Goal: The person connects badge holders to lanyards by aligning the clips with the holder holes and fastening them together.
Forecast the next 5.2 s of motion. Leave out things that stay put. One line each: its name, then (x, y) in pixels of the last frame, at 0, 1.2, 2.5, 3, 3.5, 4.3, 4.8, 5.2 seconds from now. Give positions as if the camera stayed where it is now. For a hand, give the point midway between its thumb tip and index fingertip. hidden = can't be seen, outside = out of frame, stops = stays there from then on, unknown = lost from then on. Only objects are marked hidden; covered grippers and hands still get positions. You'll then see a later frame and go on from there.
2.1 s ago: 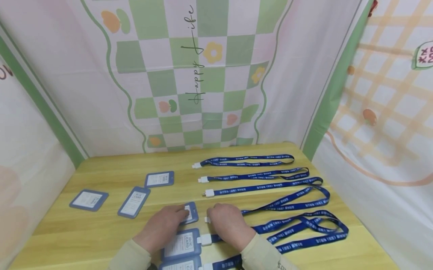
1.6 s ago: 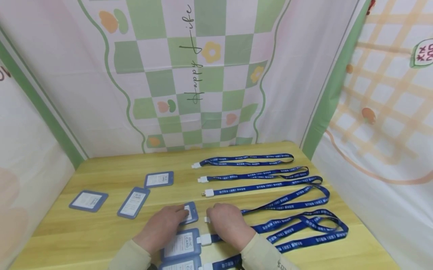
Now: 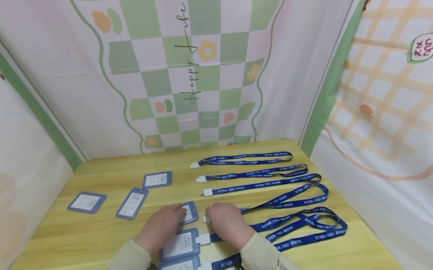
right hand: (219, 220) (216, 216) (212, 210) (211, 210) stops

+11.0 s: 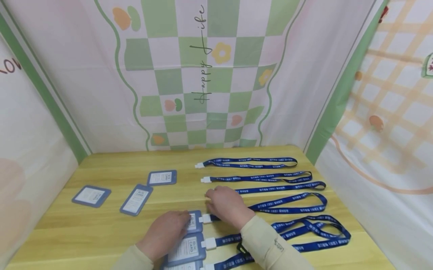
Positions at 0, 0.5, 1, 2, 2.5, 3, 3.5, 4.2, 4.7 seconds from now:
right hand: (216, 202) (216, 195) (217, 192) (217, 195) (217, 197) (217, 198) (220, 198) (218, 200) (215, 200)

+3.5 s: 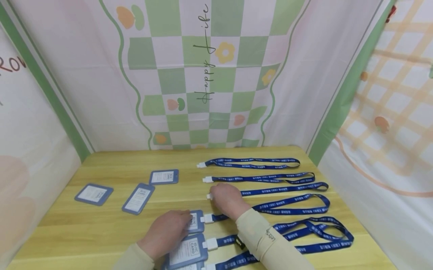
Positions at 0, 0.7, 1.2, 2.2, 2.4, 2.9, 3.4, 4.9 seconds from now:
blue badge holder: (139, 199) (139, 199) (139, 199) (139, 199) (139, 199) (139, 199) (138, 200) (154, 206)
left hand: (201, 224) (200, 224) (196, 221) (152, 197) (150, 197) (148, 202) (147, 207) (161, 218)

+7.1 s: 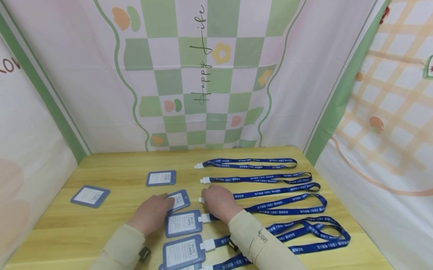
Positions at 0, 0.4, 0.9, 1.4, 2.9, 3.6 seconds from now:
blue badge holder: (173, 202) (177, 201) (180, 200) (181, 201) stops
left hand: (180, 208) (184, 204) (187, 205) (188, 206) (191, 204) (191, 204)

